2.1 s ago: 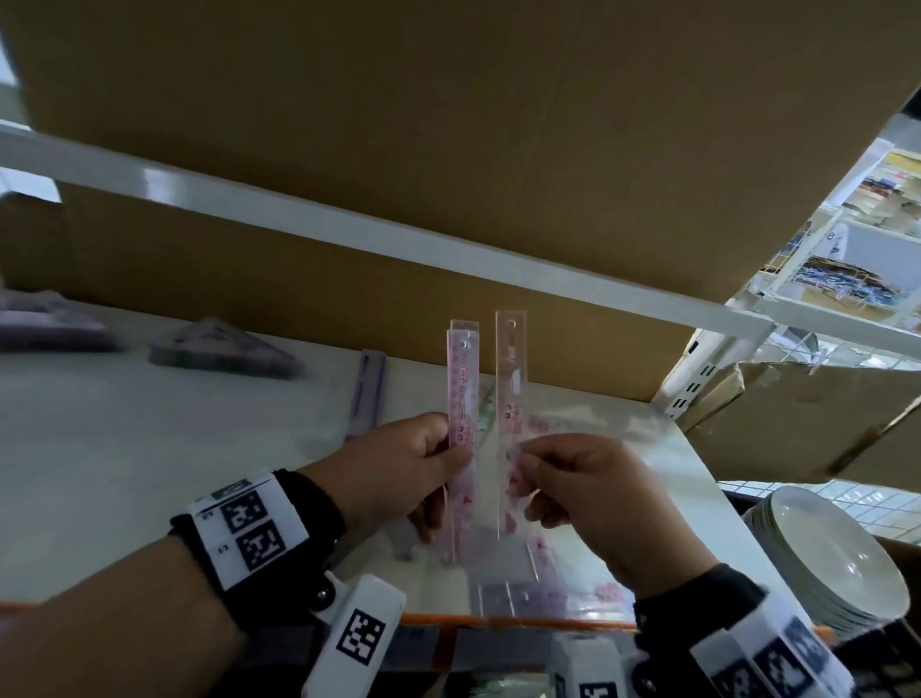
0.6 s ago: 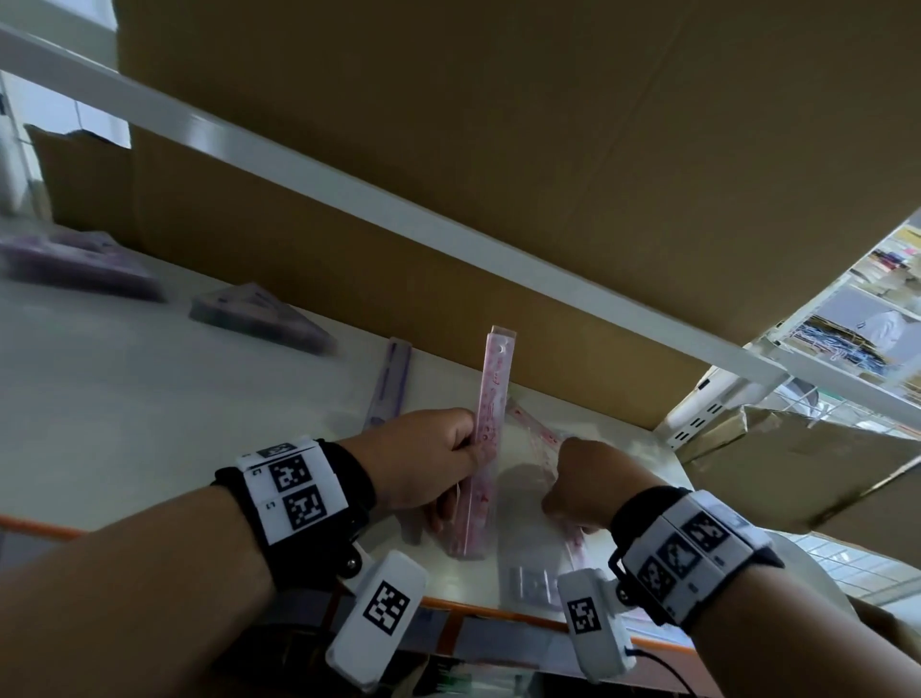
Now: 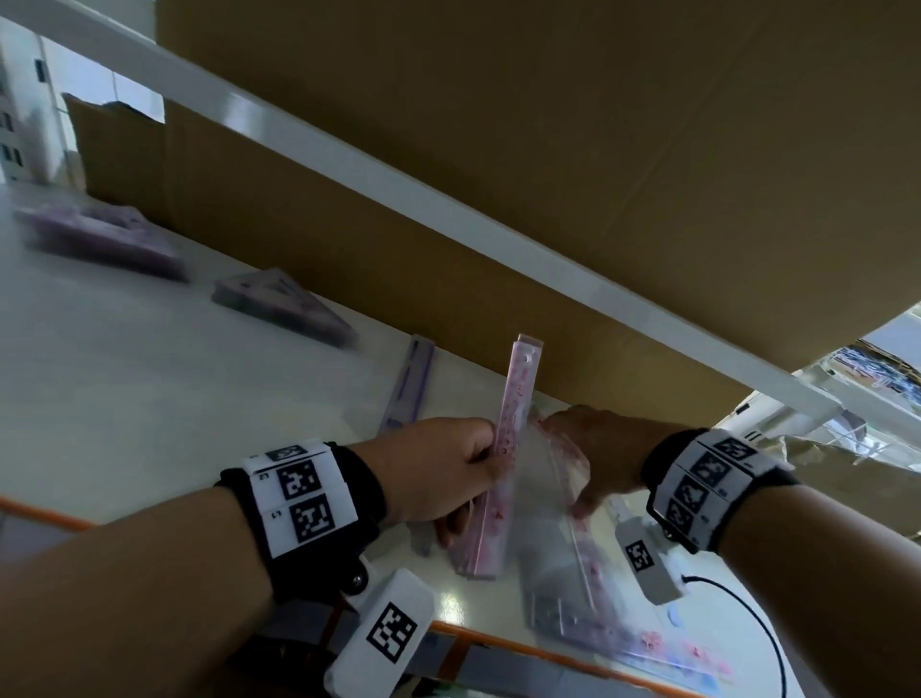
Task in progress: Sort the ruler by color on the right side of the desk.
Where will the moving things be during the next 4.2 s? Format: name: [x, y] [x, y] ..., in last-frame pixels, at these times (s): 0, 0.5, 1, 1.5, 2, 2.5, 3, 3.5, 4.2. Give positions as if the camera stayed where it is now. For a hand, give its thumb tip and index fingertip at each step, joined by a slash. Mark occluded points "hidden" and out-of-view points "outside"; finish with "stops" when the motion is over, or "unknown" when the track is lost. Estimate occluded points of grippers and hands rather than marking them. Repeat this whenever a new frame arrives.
bundle of mostly pink rulers: [504, 458] [503, 457] [507, 457] [511, 436] [523, 411] [536, 425] [521, 417] [515, 409] [513, 417]
clear pink-patterned ruler: [581, 530] [614, 541] [627, 459] [580, 457] hidden hidden hidden hidden hidden
clear pink-patterned ruler: [580, 453] [580, 453] [580, 453] [580, 453] hidden hidden hidden [561, 443] [600, 448]
left hand: [514, 459]/[501, 479] [517, 457]/[506, 476] [519, 459]/[512, 478] [510, 434]/[508, 464] [527, 426]/[513, 433] [548, 467]/[610, 485] [530, 450]/[517, 451] [525, 431]/[511, 436] [525, 434]/[515, 441]
right hand: [569, 520]/[540, 421] [581, 476]/[583, 443] [615, 349]/[619, 337] [577, 352]/[581, 344] [567, 383]/[582, 356] [519, 399]/[540, 358] [586, 343]/[590, 306] [552, 445]/[562, 424] [600, 457]/[628, 483]

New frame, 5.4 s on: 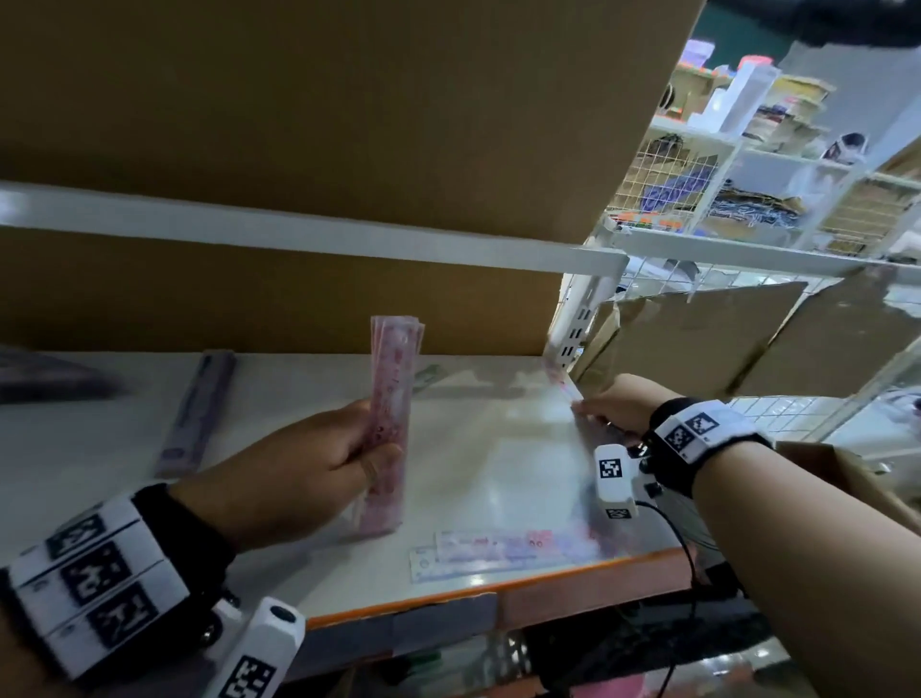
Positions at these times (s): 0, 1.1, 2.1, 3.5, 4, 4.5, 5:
bundle of mostly pink rulers: [389, 425] [387, 402] [389, 395] [378, 379] [369, 401] [378, 419] [362, 409]
clear pink-patterned ruler: [578, 406] [477, 328] [398, 369] hidden hidden hidden hidden
left hand: [407, 444]/[403, 443] [403, 394]/[407, 412] [401, 396]/[414, 379] [400, 390]/[400, 403] [409, 420]/[409, 402] [432, 447]/[432, 442] [418, 422]/[387, 453]
right hand: [576, 413]/[601, 429] [490, 324]/[478, 328] [403, 384]/[401, 382] [381, 289]/[380, 219] [362, 366]/[334, 302] [310, 392]/[358, 399] [493, 479]/[474, 444]

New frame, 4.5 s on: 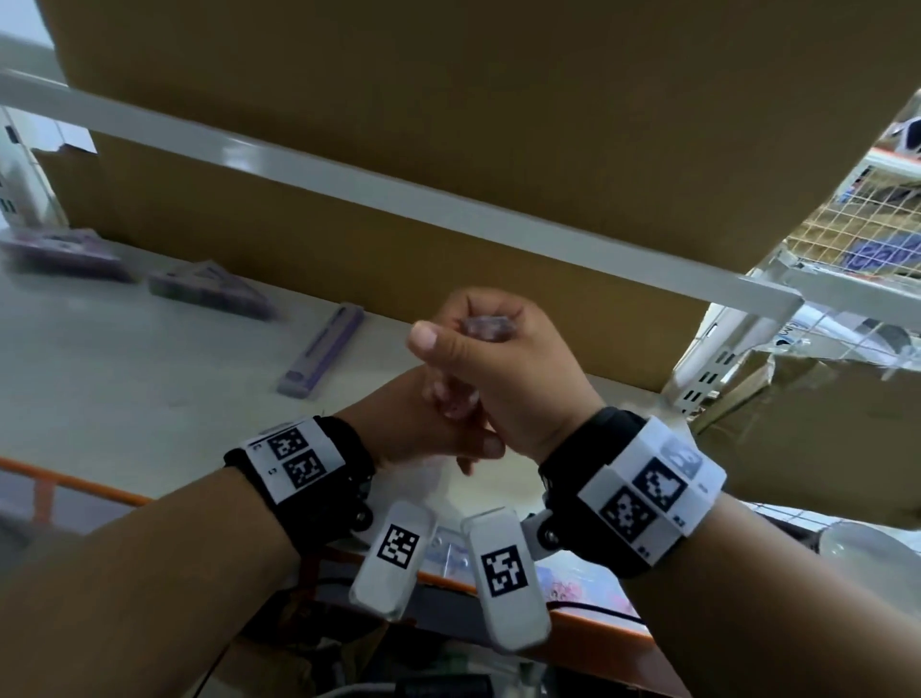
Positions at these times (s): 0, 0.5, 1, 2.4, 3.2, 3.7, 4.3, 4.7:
bundle of mostly pink rulers: [460, 389] [451, 380] [452, 381] [450, 361] [445, 360] [450, 368] stops
clear pink-patterned ruler: [547, 583] [547, 583] [528, 559] [465, 337] hidden hidden hidden hidden
clear blue-patterned ruler: [627, 530] [627, 530] [627, 530] [627, 530] [627, 530] [627, 530] [710, 507] [791, 380]
left hand: [508, 440]/[508, 431] [500, 409]/[462, 429] [494, 408]/[462, 432] [491, 394]/[488, 398] [488, 412]/[497, 400] [486, 377]/[460, 411] [494, 413]/[455, 412] [492, 404]/[457, 412]
right hand: [404, 336]/[445, 359] [562, 493]/[553, 451] [569, 539]/[553, 529] [473, 383]/[464, 368] [428, 322]/[431, 244] [637, 473]/[686, 411] [703, 478]/[716, 490] [762, 331]/[760, 333]

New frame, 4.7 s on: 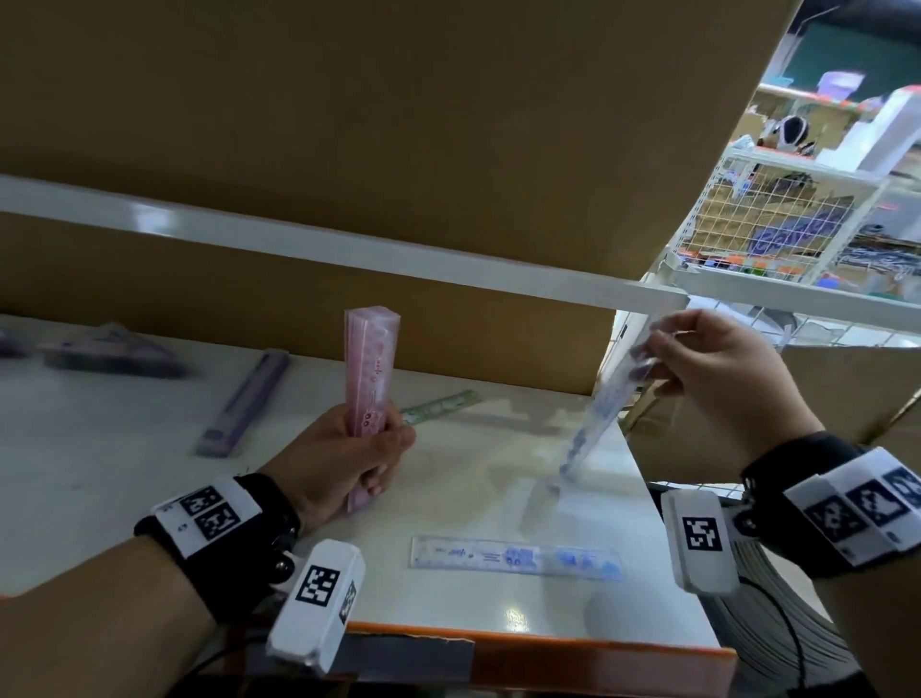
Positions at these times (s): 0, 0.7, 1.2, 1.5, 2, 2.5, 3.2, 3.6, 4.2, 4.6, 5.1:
bundle of mostly pink rulers: [367, 409] [369, 408] [365, 405] [368, 402] [366, 407] [372, 407] [373, 401] [388, 398] [373, 411] [376, 413] [365, 396]
clear blue-patterned ruler: [610, 400] [283, 428] [212, 436] [166, 467] [309, 404] [374, 396] [390, 382] hidden hidden hidden hidden
clear blue-patterned ruler: [515, 557] [515, 557] [515, 557] [515, 557] [515, 557] [529, 541] [516, 383] [406, 384] hidden hidden hidden
left hand: [412, 437]/[383, 449] [417, 429]/[421, 447] [407, 431]/[399, 442] [373, 418]/[409, 449] [416, 444]/[386, 458] [419, 445]/[381, 456] [421, 430]/[389, 448] [428, 463]/[437, 434] [430, 453]/[431, 434] [431, 471]/[429, 441] [405, 405]/[379, 442]
right hand: [654, 332]/[652, 334] [447, 307]/[437, 291] [469, 338]/[461, 313] [444, 346]/[438, 345] [422, 338]/[429, 307] [556, 563]/[550, 525] [523, 394]/[519, 396] [408, 430]/[401, 422] [340, 370]/[327, 318] [328, 365]/[365, 258] [420, 300]/[411, 297]

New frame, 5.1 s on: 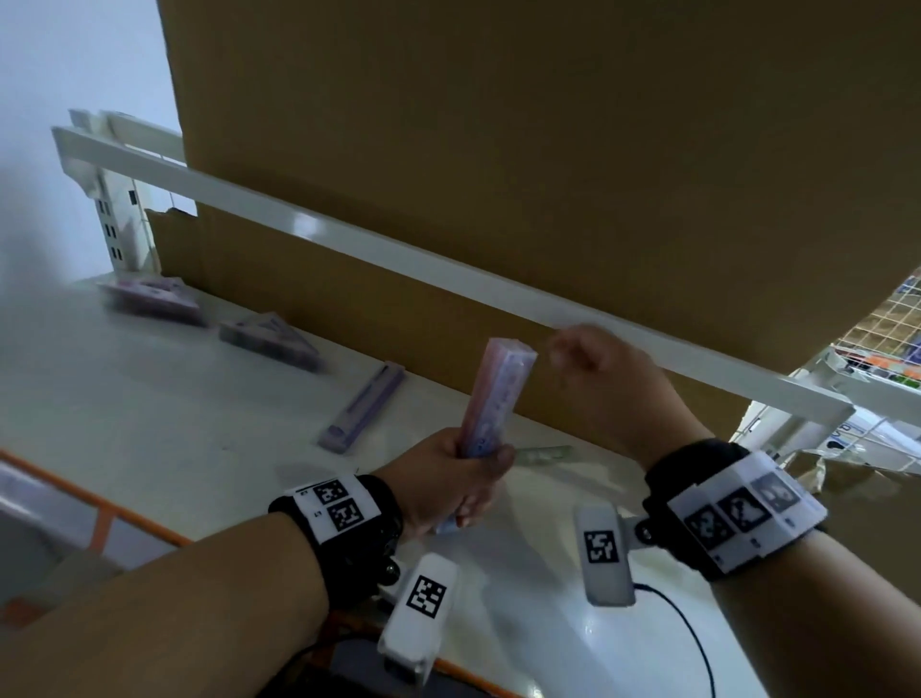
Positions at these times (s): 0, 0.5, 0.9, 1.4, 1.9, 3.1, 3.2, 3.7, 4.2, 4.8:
bundle of mostly pink rulers: [482, 432] [472, 430] [469, 424] [467, 422] [481, 433] [511, 481] [516, 483] [489, 454] [423, 425] [392, 415]
clear green-patterned ruler: [534, 456] [533, 464] [554, 421] [515, 422] [501, 431] hidden hidden hidden hidden hidden
left hand: [519, 451]/[485, 480] [500, 434]/[482, 475] [503, 430]/[480, 475] [502, 432]/[506, 445] [520, 467]/[509, 479] [506, 518]/[514, 509] [509, 522]/[525, 503] [488, 492]/[503, 483] [425, 462]/[438, 453] [389, 425]/[404, 437]
right hand: [551, 351]/[542, 346] [542, 487]/[561, 478] [570, 468]/[568, 475] [512, 447]/[500, 463] [515, 410]/[553, 358] [509, 448]/[539, 388] [514, 450]/[546, 393] [484, 398]/[556, 327] [414, 383]/[420, 389] [376, 364]/[400, 389]

